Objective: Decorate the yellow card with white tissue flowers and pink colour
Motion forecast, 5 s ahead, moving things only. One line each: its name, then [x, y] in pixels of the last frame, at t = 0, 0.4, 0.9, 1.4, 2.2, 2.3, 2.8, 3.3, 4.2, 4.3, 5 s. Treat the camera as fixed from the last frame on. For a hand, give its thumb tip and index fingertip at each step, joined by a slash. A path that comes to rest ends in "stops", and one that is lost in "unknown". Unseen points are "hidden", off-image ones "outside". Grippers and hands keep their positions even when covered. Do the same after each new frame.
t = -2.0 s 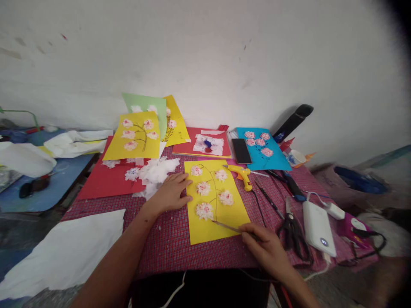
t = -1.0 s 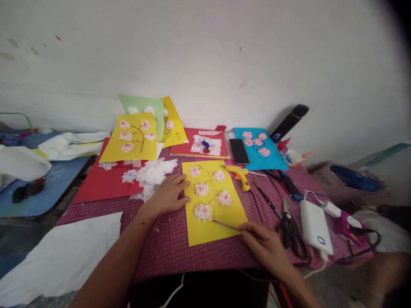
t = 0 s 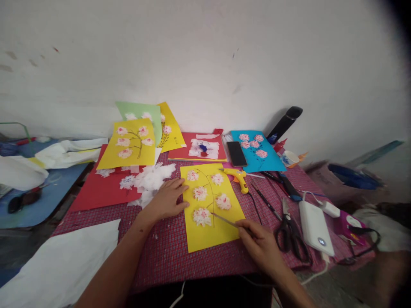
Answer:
thin paintbrush: [229, 222] [228, 222] [234, 222] [236, 224] [218, 157] [218, 157] [218, 157] [216, 156] [215, 157] [212, 158] [214, 161]
left hand: [187, 203]/[188, 189] [187, 203]/[189, 189] [186, 203]/[189, 189] [187, 197]/[189, 188] [183, 189]/[186, 189] [185, 190]/[187, 190] [185, 190]/[187, 190] [184, 191]/[187, 190] [181, 188]/[187, 189] [179, 187]/[186, 186] [185, 194]/[189, 192]
right hand: [240, 229]/[235, 227] [240, 231]/[235, 229] [245, 233]/[241, 230] [247, 237]/[241, 232] [225, 157]/[221, 157] [223, 158]/[220, 157] [221, 159]/[222, 160] [218, 159]/[220, 155] [223, 158]/[223, 157] [226, 158]/[225, 157] [240, 183]/[241, 180]

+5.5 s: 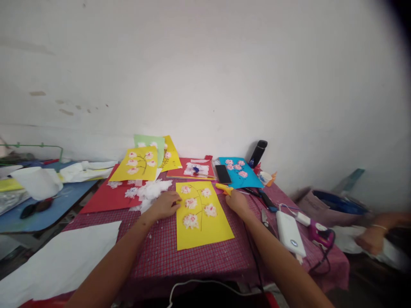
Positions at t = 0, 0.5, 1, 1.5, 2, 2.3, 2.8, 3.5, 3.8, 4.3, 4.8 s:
left hand: [179, 204]/[182, 204] [178, 202]/[178, 203] [178, 201]/[176, 202] [180, 203]/[177, 198] [180, 202]/[178, 197] [179, 199]/[177, 197] [178, 196]/[177, 196] [177, 196]/[178, 198] [178, 197]/[178, 196] [179, 194]/[182, 192] [177, 194]/[182, 185]

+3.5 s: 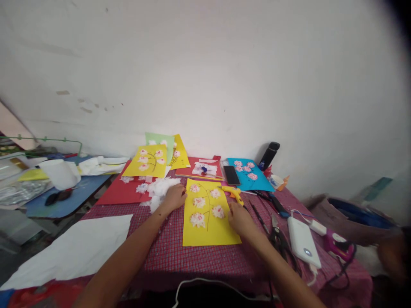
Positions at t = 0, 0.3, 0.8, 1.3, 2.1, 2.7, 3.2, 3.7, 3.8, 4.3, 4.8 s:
left hand: [185, 195]/[186, 196] [186, 196]/[185, 195] [187, 193]/[190, 191] [185, 192]/[190, 184] [182, 193]/[187, 185] stops
right hand: [232, 210]/[230, 209] [231, 214]/[228, 210] [232, 213]/[227, 206] [233, 213]/[226, 208] [230, 207]/[226, 209] [219, 198]/[221, 199] [219, 199]/[222, 197] [222, 198]/[221, 202] stops

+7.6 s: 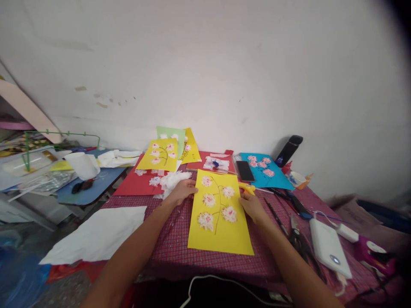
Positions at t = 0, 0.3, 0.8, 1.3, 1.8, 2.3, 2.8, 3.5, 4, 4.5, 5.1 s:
yellow card with five tissue flowers: [219, 209] [219, 208] [221, 202] [218, 204] [218, 206] [219, 209] [222, 223] [223, 228] stops
black marker pen: [275, 215] [275, 215] [275, 215] [275, 215] [275, 215] [275, 215] [275, 215] [275, 215] [271, 191] [223, 188] [228, 181]
left hand: [200, 191]/[199, 186] [200, 191]/[199, 188] [200, 183]/[198, 182] [197, 186]/[198, 183] [198, 187]/[199, 184] [197, 189]/[197, 188] [195, 201]/[194, 201] [196, 205]/[195, 206] [201, 196]/[196, 198] [215, 194]/[220, 194] [213, 190]/[213, 196]
right hand: [239, 200]/[239, 203] [239, 201]/[239, 203] [241, 193]/[238, 193] [238, 194]/[235, 193] [238, 196]/[235, 194] [240, 198]/[238, 200] [242, 210]/[245, 210] [273, 205]/[276, 209] [269, 196]/[270, 194] [220, 193]/[215, 189] [221, 180]/[218, 191]

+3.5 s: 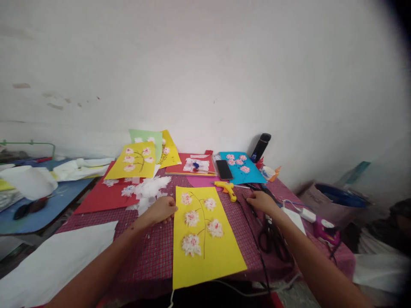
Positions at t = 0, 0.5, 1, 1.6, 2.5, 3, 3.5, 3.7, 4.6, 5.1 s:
black marker pen: [252, 207] [246, 187] [199, 191] [204, 183] [238, 173] [207, 190] stops
left hand: [176, 211]/[174, 212] [180, 201]/[175, 203] [193, 197]/[198, 197] [190, 193]/[191, 200] [179, 189]/[180, 194] stops
right hand: [249, 200]/[252, 203] [245, 192]/[245, 190] [196, 197]/[191, 193] [197, 183]/[196, 193] [226, 171]/[224, 178] [202, 192]/[200, 194] stops

